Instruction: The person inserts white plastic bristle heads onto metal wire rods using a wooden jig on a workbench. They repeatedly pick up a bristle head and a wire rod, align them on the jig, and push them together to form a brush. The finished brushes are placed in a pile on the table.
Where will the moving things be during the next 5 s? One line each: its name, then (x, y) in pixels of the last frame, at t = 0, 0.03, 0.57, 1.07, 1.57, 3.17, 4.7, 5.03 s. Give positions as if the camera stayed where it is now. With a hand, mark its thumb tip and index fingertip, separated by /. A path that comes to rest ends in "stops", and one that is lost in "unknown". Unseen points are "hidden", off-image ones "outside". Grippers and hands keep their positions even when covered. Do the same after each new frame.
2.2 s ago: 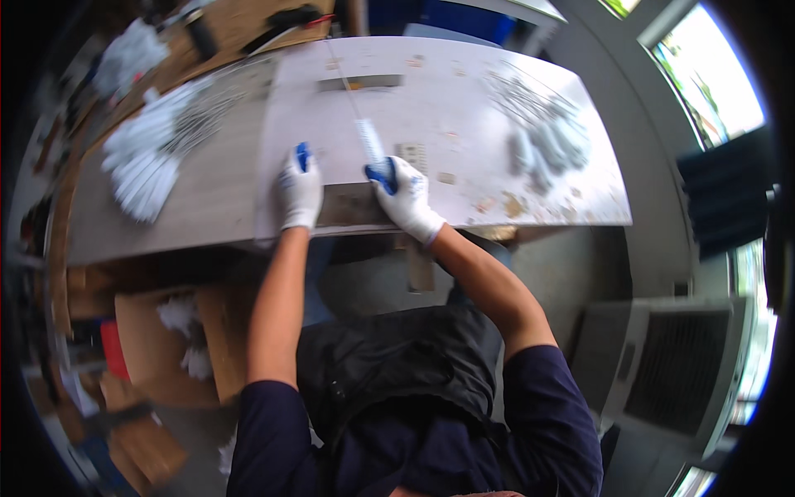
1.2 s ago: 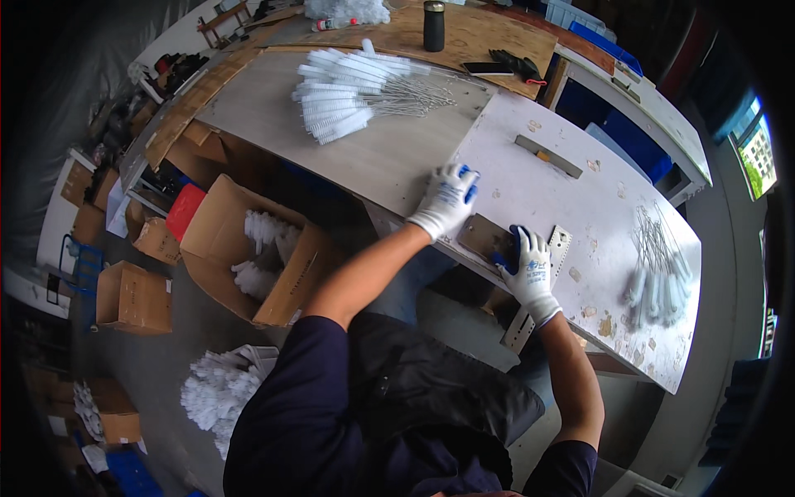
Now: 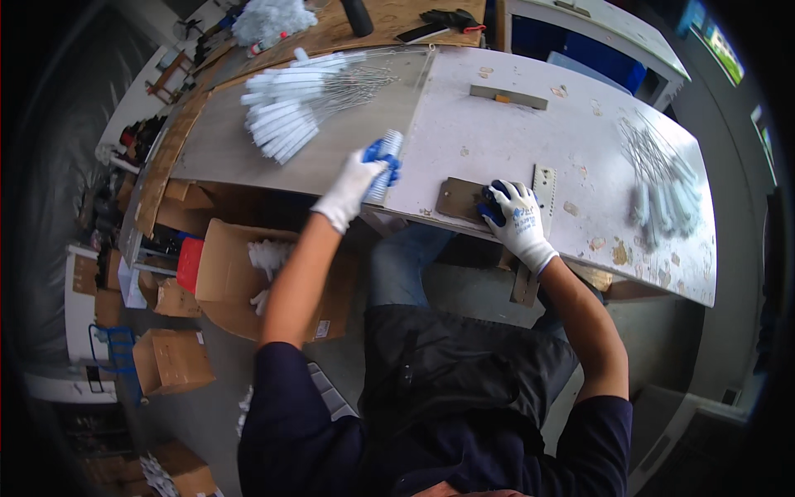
white bristle brush with wire handle: (390, 147) (405, 148) (491, 146) (491, 151) (495, 150) (495, 269) (473, 181) (488, 168)
left hand: (378, 154)/(381, 139) (400, 159)/(404, 143) (493, 156)/(502, 151) (498, 161)/(495, 159) (499, 165)/(495, 164) (498, 246)/(508, 257) (474, 145)/(483, 143) (492, 141)/(501, 144)
right hand: (488, 210)/(492, 188) (486, 211)/(491, 190) (490, 213)/(499, 189) (490, 211)/(503, 190) (493, 211)/(484, 187) (492, 201)/(506, 215) (478, 219)/(492, 216) (475, 208)/(491, 206)

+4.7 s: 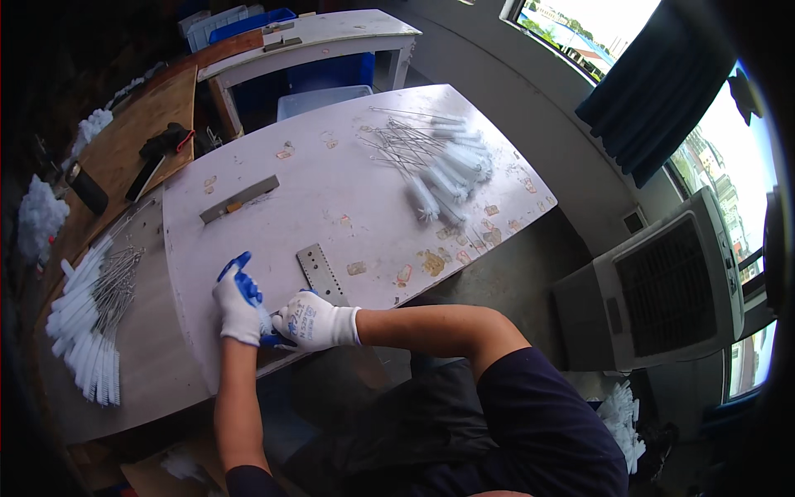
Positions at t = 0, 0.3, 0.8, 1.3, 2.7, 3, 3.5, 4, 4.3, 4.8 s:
white bristle brush with wire handle: (255, 311) (258, 287) (246, 301) (412, 184) hidden hidden hidden hidden hidden hidden
white bristle brush with wire handle: hidden hidden hidden hidden (107, 369) (203, 343) (242, 276) (254, 273) (255, 274) (261, 267)
left hand: (233, 275)/(240, 265) (246, 258)/(255, 253) (228, 307)/(220, 295) (244, 295)/(234, 290) (111, 353)/(111, 349) (190, 319)/(195, 309) (228, 258)/(238, 241) (240, 257)/(249, 238) (247, 254)/(253, 236) (259, 254)/(268, 238)
right hand: (284, 341)/(293, 327) (274, 333)/(287, 318) (277, 328)/(284, 310) (417, 208)/(428, 192) (301, 326)/(288, 292) (297, 332)/(280, 299) (291, 333)/(276, 305) (294, 332)/(278, 296) (299, 331)/(270, 306) (294, 317)/(275, 307)

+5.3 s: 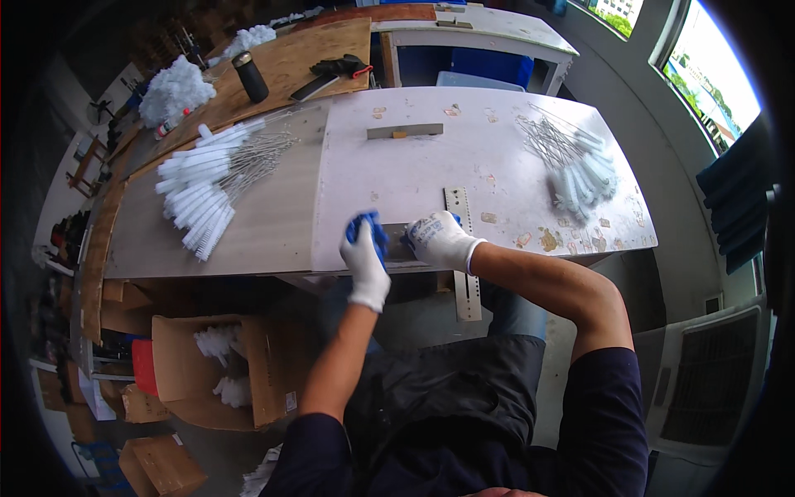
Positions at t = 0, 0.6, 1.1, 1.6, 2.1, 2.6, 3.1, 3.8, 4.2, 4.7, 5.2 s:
white bristle brush with wire handle: (370, 236) (428, 295) (396, 268) (365, 241) (370, 228) (389, 204) (383, 206) (389, 193) (488, 166) hidden hidden
white bristle brush with wire handle: hidden hidden hidden hidden hidden hidden (208, 228) (239, 222) (347, 227) (345, 228) (384, 186)
left hand: (376, 217)/(382, 214) (418, 268)/(429, 281) (387, 270)/(392, 282) (341, 252)/(339, 235) (354, 192)/(358, 181) (385, 176)/(389, 175) (228, 213)/(219, 203) (261, 210)/(260, 200) (344, 200)/(348, 196) (341, 200)/(345, 193) (378, 164)/(384, 158)
right hand: (422, 245)/(425, 244) (407, 237)/(423, 242) (421, 256)/(424, 233) (406, 248)/(421, 238) (403, 257)/(413, 248) (395, 241)/(411, 237) (405, 244)/(413, 225) (403, 228)/(414, 222) (495, 199)/(504, 199) (521, 200)/(530, 189) (408, 244)/(408, 218)

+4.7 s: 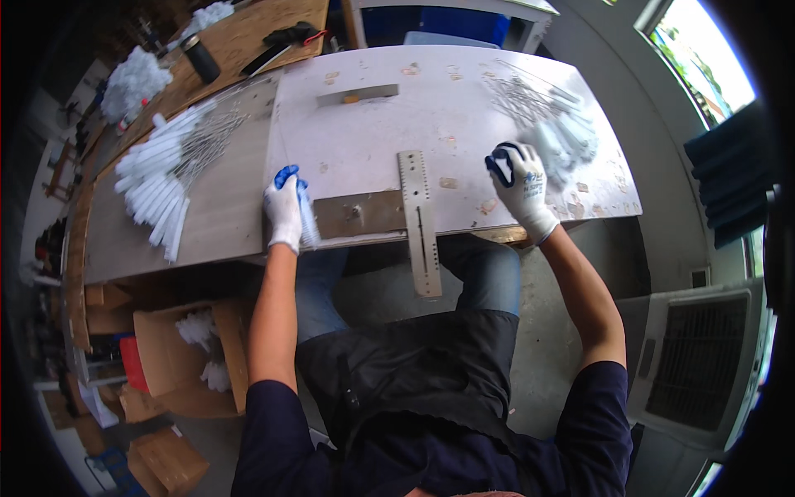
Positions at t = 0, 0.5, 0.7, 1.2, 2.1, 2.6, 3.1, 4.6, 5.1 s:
white bristle brush with wire handle: (302, 203) (341, 155) (355, 158) (359, 158) (359, 154) (377, 151) (341, 243) (343, 244) (319, 240)
left hand: (296, 173)/(301, 166) (334, 132)/(340, 126) (345, 135)/(353, 128) (350, 134)/(363, 126) (352, 138)/(366, 129) (380, 137)/(389, 135) (346, 235)/(352, 225) (334, 260)/(332, 253) (312, 270)/(314, 258)
right hand: (490, 166)/(500, 155) (366, 216)/(365, 188) (372, 219)/(374, 186) (403, 173)/(399, 158) (377, 209)/(358, 188) (368, 211)/(369, 196) (374, 218)/(378, 215) (371, 225)/(375, 209) (362, 224)/(369, 212)

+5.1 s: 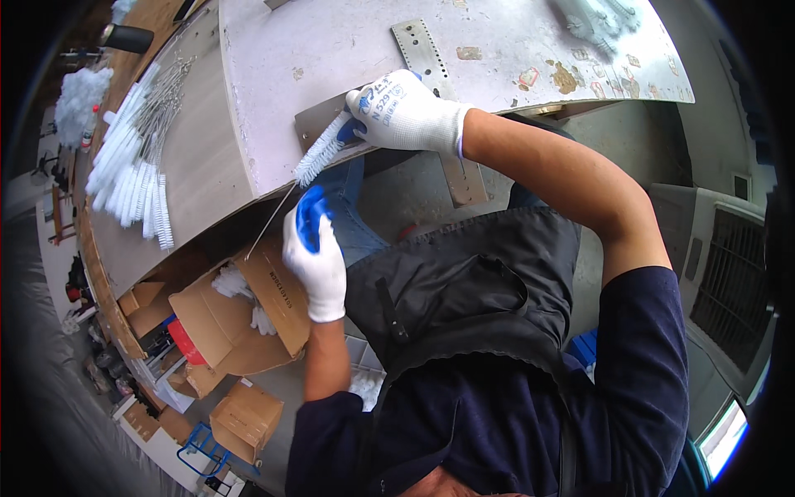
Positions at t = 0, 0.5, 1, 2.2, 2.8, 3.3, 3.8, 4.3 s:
white bristle brush with wire handle: (312, 163) (299, 115) (339, 68) (318, 73) (406, 3) outside hidden hidden
white bristle brush with wire handle: hidden hidden hidden (214, 180) (280, 124) (285, 120) (301, 78) (320, 60)
left hand: (313, 203)/(312, 187) (263, 93)/(275, 84) (336, 34)/(351, 34) (190, 158)/(194, 157) (264, 99)/(267, 91) (266, 99)/(265, 90) (287, 56)/(288, 42) (305, 26)/(303, 21)
right hand: (360, 126)/(366, 109) (354, 119)/(359, 106) (357, 122)/(361, 104) (377, 105)/(365, 83) (434, 38)/(449, 39) outside (346, 89)/(361, 82) (343, 78)/(364, 64)

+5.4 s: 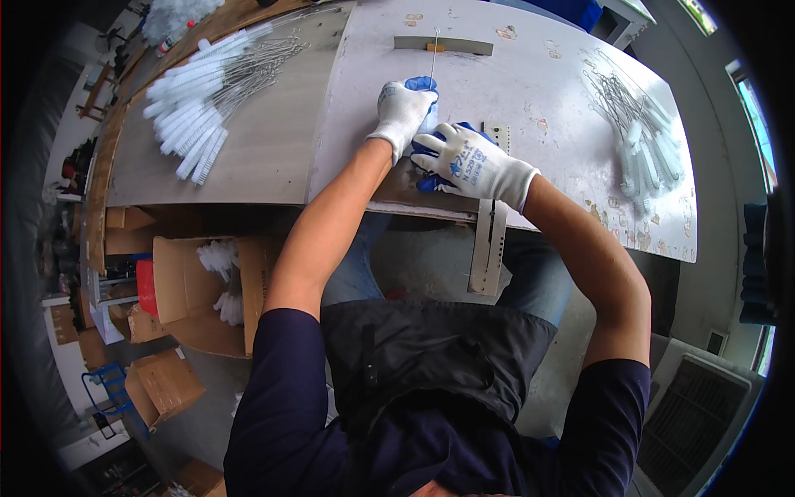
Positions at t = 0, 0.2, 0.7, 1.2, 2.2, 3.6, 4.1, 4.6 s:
white bristle brush with wire handle: (430, 114) (451, 115) (386, 186) (452, 255) (401, 214) (416, 128) (424, 122) (419, 118)
white bristle brush with wire handle: hidden hidden hidden hidden hidden hidden (254, 137) (295, 123)
left hand: (434, 96)/(431, 88) (455, 101)/(450, 93) (390, 173)/(398, 165) (447, 217)/(462, 224) (380, 224)/(379, 206) (400, 103)/(399, 105) (262, 131)/(254, 128) (296, 103)/(294, 109)
right hand: (444, 181)/(423, 158) (440, 176)/(434, 164) (441, 193)/(439, 190) (433, 181)/(441, 184) (446, 204)/(459, 182) (424, 181)/(444, 172) (434, 178)/(448, 163) (427, 169)/(445, 162)

